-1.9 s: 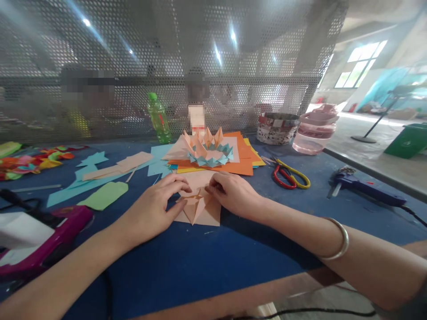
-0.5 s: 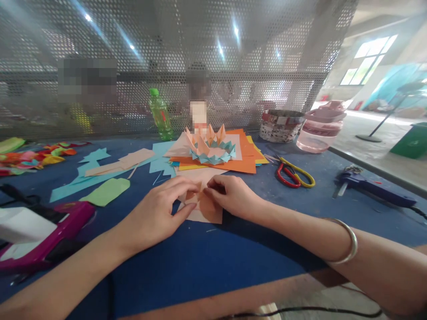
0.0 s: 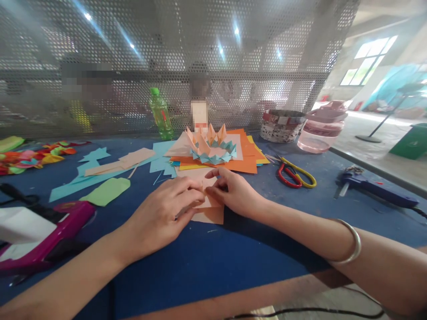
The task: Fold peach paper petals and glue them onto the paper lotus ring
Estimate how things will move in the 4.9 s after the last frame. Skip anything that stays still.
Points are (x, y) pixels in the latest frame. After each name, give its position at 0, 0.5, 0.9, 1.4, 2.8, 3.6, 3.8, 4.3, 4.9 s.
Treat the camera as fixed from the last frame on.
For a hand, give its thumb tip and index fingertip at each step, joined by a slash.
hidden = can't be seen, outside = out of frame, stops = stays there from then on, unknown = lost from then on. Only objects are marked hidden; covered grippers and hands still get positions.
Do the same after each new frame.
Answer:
folded peach paper petal: (204, 196) (203, 204) stops
left hand: (197, 203)/(205, 203) (199, 208)/(200, 215) (199, 210)/(205, 214) (201, 209)/(207, 216) (199, 205)/(194, 212) (201, 205)/(194, 212) (203, 205)/(195, 212) (200, 203)/(197, 202) (192, 203)/(199, 197)
right hand: (208, 190)/(207, 180) (212, 196)/(208, 194) (222, 202)/(211, 211) (213, 215)/(215, 213) (219, 205)/(215, 209) (214, 202)/(221, 206) (210, 205)/(217, 204) (211, 206)/(218, 203) (213, 208)/(218, 203)

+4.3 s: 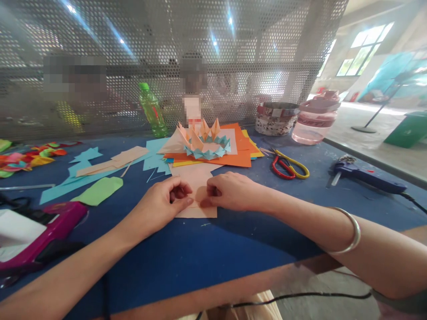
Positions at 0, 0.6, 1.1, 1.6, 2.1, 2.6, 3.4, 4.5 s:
folded peach paper petal: (197, 199) (197, 199) (198, 199) (198, 197) (195, 199) (193, 198) (191, 198) (186, 199)
left hand: (194, 199)/(191, 198) (186, 199)/(192, 193) (175, 204)/(191, 208) (174, 218)/(196, 210) (166, 221)/(174, 227) (161, 206)/(167, 214) (186, 186)/(190, 183) (192, 206)/(192, 212)
right hand: (205, 202)/(212, 198) (206, 203)/(212, 198) (207, 203)/(212, 198) (204, 205)/(213, 199) (205, 206)/(213, 199) (208, 206)/(212, 200) (213, 202)/(207, 203) (211, 197)/(204, 201)

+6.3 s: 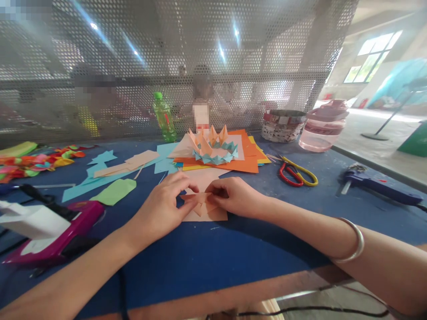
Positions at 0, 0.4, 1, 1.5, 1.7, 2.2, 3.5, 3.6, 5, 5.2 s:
folded peach paper petal: (198, 202) (202, 202) (204, 204) (204, 207) (204, 207) (207, 201) (208, 203) (207, 203) (202, 195) (202, 195)
left hand: (195, 198)/(197, 196) (192, 207)/(202, 209) (194, 207)/(200, 215) (199, 214)/(199, 216) (201, 212)/(200, 216) (204, 202)/(200, 209) (205, 200)/(200, 210) (205, 200)/(200, 210) (200, 200)/(193, 191) (198, 200)/(193, 190)
right hand: (214, 198)/(207, 200) (215, 199)/(210, 194) (212, 207)/(216, 206) (206, 213)/(219, 210) (213, 206)/(217, 210) (220, 204)/(219, 206) (219, 201)/(219, 204) (218, 201)/(219, 204) (219, 200)/(216, 194) (219, 200)/(216, 195)

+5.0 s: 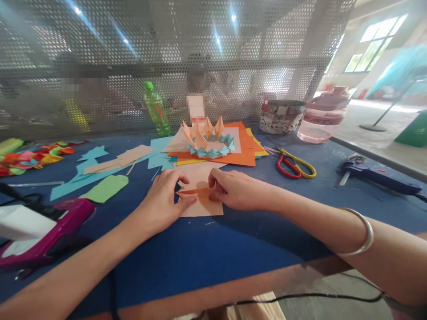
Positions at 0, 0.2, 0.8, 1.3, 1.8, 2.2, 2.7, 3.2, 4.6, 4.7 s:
folded peach paper petal: (197, 190) (196, 190) (197, 190) (199, 194) (199, 193) (199, 197) (196, 205) (199, 206) (194, 204) (194, 204)
left hand: (194, 195)/(187, 186) (192, 195)/(188, 185) (194, 195)/(195, 182) (192, 197)/(197, 202) (189, 197)/(196, 205) (185, 201)/(196, 207) (186, 204)/(197, 210) (201, 209)/(202, 211) (198, 214)/(190, 223) (199, 215)/(191, 221)
right hand: (214, 195)/(211, 189) (214, 195)/(212, 189) (214, 194)/(209, 187) (210, 190)/(208, 189) (212, 192)/(202, 187) (218, 191)/(202, 199) (203, 211)/(200, 215) (205, 211)/(206, 216) (199, 212)/(203, 210) (200, 212)/(204, 211)

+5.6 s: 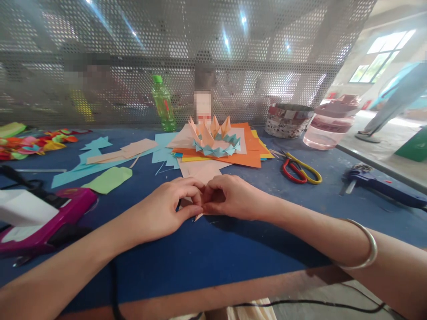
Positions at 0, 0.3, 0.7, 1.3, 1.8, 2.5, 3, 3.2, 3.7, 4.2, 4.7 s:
folded peach paper petal: (202, 204) (202, 204) (202, 204) (202, 202) (200, 204) (204, 198) (203, 197) (204, 189) (200, 173) (193, 173) (192, 179)
left hand: (203, 207)/(197, 216) (203, 211)/(197, 214) (202, 211)/(200, 217) (200, 213)/(196, 217) (200, 214)/(203, 203) (201, 214)/(205, 187) (200, 210)/(206, 190) (198, 202)/(203, 196) (198, 186)/(201, 190) (200, 184)/(197, 188) (196, 172)/(196, 177)
right hand: (205, 210)/(208, 207) (205, 210)/(208, 207) (213, 202)/(209, 201) (211, 202)/(209, 200) (208, 200)/(211, 198) (217, 188)/(212, 187) (218, 190)/(217, 191) (216, 189)/(219, 190) (212, 164)/(210, 173) (200, 189)/(204, 200) (205, 198)/(208, 206)

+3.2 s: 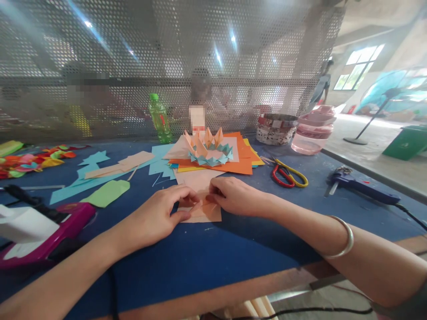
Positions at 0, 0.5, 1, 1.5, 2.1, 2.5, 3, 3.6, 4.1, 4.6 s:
folded peach paper petal: (199, 197) (194, 183) (188, 184) (187, 189) (182, 188) (183, 186) (177, 184) (167, 180) stops
blue hot glue gun: (364, 185) (364, 185) (364, 185) (364, 185) (364, 185) (360, 177) (350, 167) (210, 168) (199, 190) (201, 191)
left hand: (194, 210)/(199, 204) (193, 195)/(196, 199) (195, 193)/(192, 197) (190, 183)/(191, 187) (184, 182)/(182, 182) (185, 184)/(184, 182) (180, 178)/(183, 180) (170, 172)/(174, 178) stops
right hand: (211, 197)/(214, 198) (206, 174)/(204, 183) (196, 198)/(200, 208) (201, 207)/(204, 214) (221, 177)/(217, 181) (363, 183)/(352, 176) (347, 176)/(350, 169) (216, 183)/(215, 189) (206, 201)/(211, 202) (206, 202)/(213, 203)

